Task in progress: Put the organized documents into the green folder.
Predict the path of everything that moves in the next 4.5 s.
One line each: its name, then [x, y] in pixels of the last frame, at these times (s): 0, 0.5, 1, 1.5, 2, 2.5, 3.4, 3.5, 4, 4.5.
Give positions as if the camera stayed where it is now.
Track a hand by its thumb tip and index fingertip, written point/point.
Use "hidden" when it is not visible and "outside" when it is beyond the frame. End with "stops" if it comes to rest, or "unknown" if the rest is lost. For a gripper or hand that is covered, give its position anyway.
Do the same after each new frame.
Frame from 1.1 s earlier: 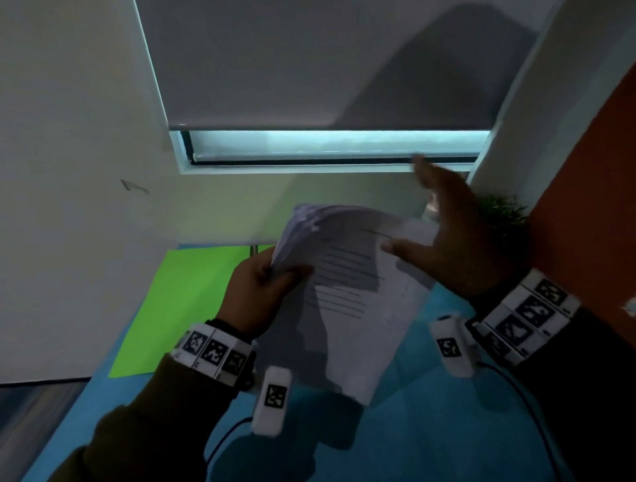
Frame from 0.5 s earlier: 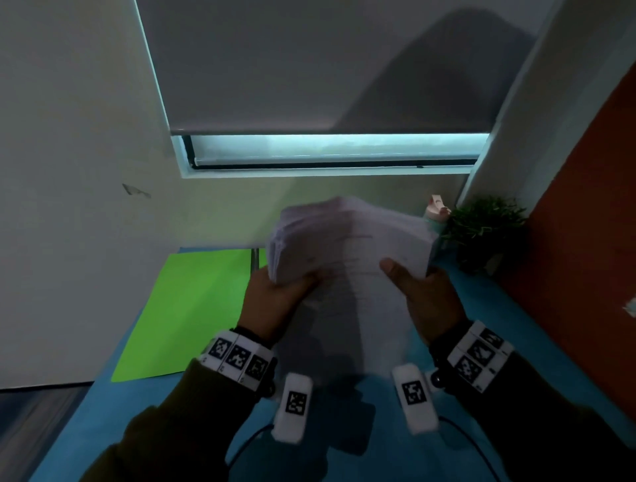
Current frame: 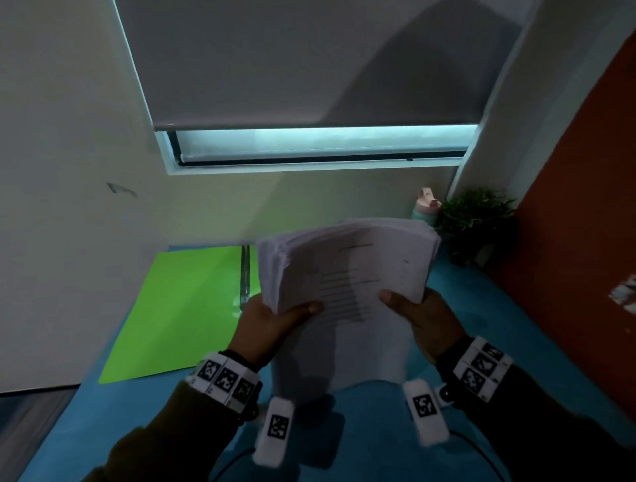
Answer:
stack of white printed documents: [345, 306] [341, 307] [341, 308] [315, 292] [298, 283] [295, 289] [336, 329] [331, 331] [323, 341] [322, 341]
green folder: [199, 308] [199, 308] [199, 308] [199, 308] [199, 308] [199, 308] [199, 308] [199, 308] [199, 308] [245, 352]
left hand: [315, 311]/[306, 293] [311, 313]/[303, 302] [315, 335]/[309, 320] [283, 290]/[273, 287] [261, 306]/[260, 293] [262, 313]/[253, 297] [286, 340]/[278, 337] [287, 335]/[280, 341] [260, 344]/[266, 337] [207, 340]/[138, 338]
right hand: [384, 297]/[377, 281] [376, 311]/[370, 290] [371, 322]/[372, 302] [347, 286]/[345, 276] [319, 277]/[323, 273] [320, 279]/[327, 277] [367, 314]/[372, 309] [364, 324]/[368, 320] [356, 328]/[358, 325] [361, 329]/[367, 325]

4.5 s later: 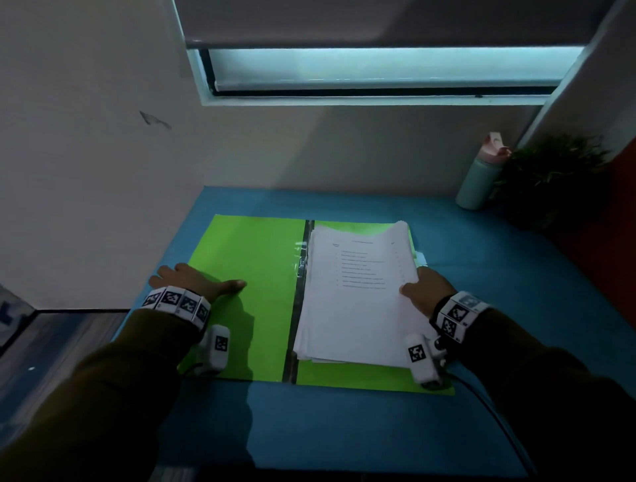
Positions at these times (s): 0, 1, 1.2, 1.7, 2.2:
green folder: [283, 298] [379, 288] [378, 289] [371, 295] [368, 289]
left hand: [244, 282]/[178, 274] [394, 339]/[390, 300] [381, 350]/[388, 302] [350, 339]/[340, 285] [354, 337]/[340, 287]
right hand: [403, 286]/[410, 282] [416, 284]/[417, 295] [431, 248]/[421, 282] [385, 311]/[383, 280] [394, 340]/[390, 298]

